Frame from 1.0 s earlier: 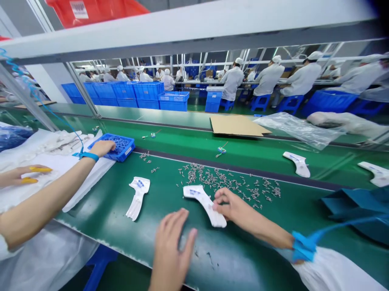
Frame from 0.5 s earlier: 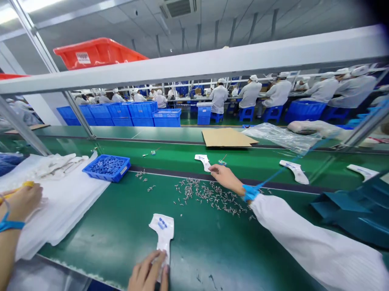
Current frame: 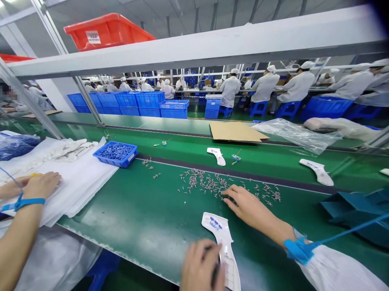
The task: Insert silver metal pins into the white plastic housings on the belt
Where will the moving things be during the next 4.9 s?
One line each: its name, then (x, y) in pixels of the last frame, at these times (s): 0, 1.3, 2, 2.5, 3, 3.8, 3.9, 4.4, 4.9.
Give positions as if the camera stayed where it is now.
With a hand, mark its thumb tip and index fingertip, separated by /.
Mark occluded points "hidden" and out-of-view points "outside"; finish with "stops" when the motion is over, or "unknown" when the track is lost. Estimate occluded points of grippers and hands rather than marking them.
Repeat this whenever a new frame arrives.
white plastic housing: (224, 241) (228, 254) (223, 241) (222, 244) (221, 243) (224, 212) (226, 195) (256, 158) (256, 158)
white plastic housing: hidden hidden (138, 203) (138, 203) (138, 203) (138, 203) (138, 203) (154, 212) (242, 239)
left hand: (216, 254)/(219, 240) (213, 229)/(220, 229) (229, 268)/(228, 254) (231, 270)/(229, 254) (232, 271)/(228, 254) (226, 244)/(227, 227) (212, 226)/(211, 208) (155, 231)/(156, 218) (230, 259)/(233, 240)
right hand: (226, 197)/(222, 195) (216, 229)/(217, 236) (234, 254)/(237, 259) (231, 255)/(236, 263) (233, 255)/(236, 262) (225, 228)/(235, 227) (225, 201)/(234, 201) (239, 186)/(237, 187) (242, 211)/(240, 216)

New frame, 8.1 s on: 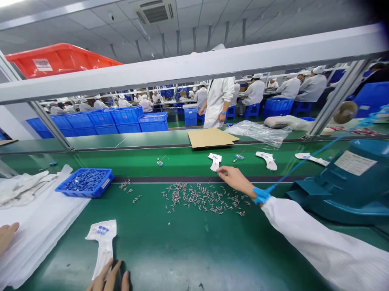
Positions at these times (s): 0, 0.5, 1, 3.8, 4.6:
white plastic housing: hidden hidden (198, 257) (191, 161) (258, 164)
right hand: (217, 170)/(215, 169) (208, 182)/(209, 180) (210, 193)/(210, 197) (183, 171)/(183, 166) (189, 228)/(188, 233)

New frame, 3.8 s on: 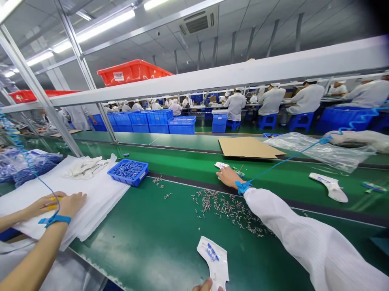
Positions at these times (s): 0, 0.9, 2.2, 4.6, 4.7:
white plastic housing: (222, 167) outside stops
white plastic housing: hidden hidden (244, 269) outside outside
white plastic housing: hidden (117, 203) (117, 203) (269, 278) (269, 279)
right hand: (214, 176)/(214, 171) (223, 237)/(221, 242) (249, 284)/(253, 283) (291, 241)/(286, 244) (289, 251)/(285, 255)

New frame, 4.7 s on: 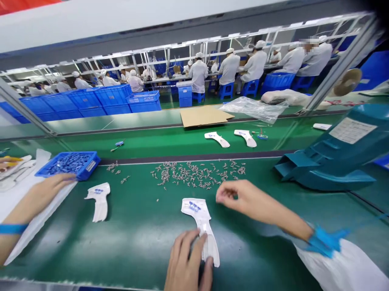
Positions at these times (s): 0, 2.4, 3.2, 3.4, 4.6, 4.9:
white plastic housing: (203, 225) (252, 145) stops
white plastic housing: (100, 200) hidden hidden (210, 223) stops
right hand: (222, 196)/(219, 200) (250, 165)/(243, 163) (239, 163)/(238, 163) (235, 163)/(234, 165) (222, 183)/(218, 182) (225, 185)/(220, 186)

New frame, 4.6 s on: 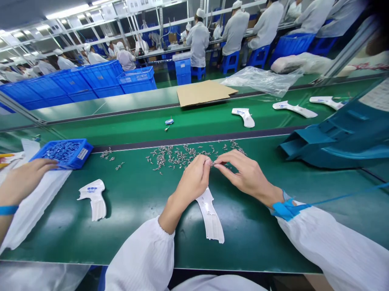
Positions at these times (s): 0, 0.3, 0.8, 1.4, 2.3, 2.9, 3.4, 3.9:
white plastic housing: (208, 210) (208, 210) (208, 210) (202, 210) (199, 211) (191, 176) (191, 119) (191, 119)
white plastic housing: (95, 198) (95, 198) (95, 198) (95, 198) (95, 198) (95, 198) (95, 198) (122, 202)
left hand: (210, 161)/(212, 169) (210, 162)/(211, 174) (185, 191)/(187, 200) (204, 228)/(199, 208) (211, 233)/(203, 210) (189, 226)/(188, 209) (137, 226)/(136, 215) (134, 216)/(127, 202)
right hand: (219, 166)/(215, 166) (223, 169)/(216, 171) (216, 170)/(216, 170) (211, 216)/(212, 223) (209, 215)/(216, 210) (199, 179)/(206, 174) (189, 139)/(187, 139) (184, 206)/(183, 211)

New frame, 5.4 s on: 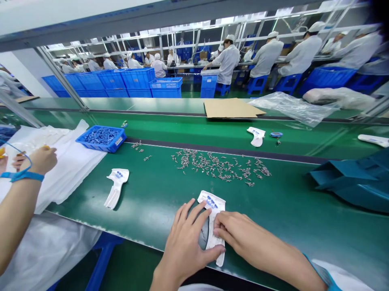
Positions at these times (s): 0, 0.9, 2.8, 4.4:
white plastic housing: (215, 222) (214, 213) (252, 132) (252, 132)
white plastic housing: (116, 186) (116, 186) (219, 217) (220, 212)
left hand: (219, 248)/(212, 213) (212, 232)/(208, 205) (212, 240)/(214, 216) (227, 236)/(220, 210)
right hand: (216, 229)/(218, 236) (219, 225)/(220, 223) (241, 176)/(238, 177) (230, 220)/(232, 223)

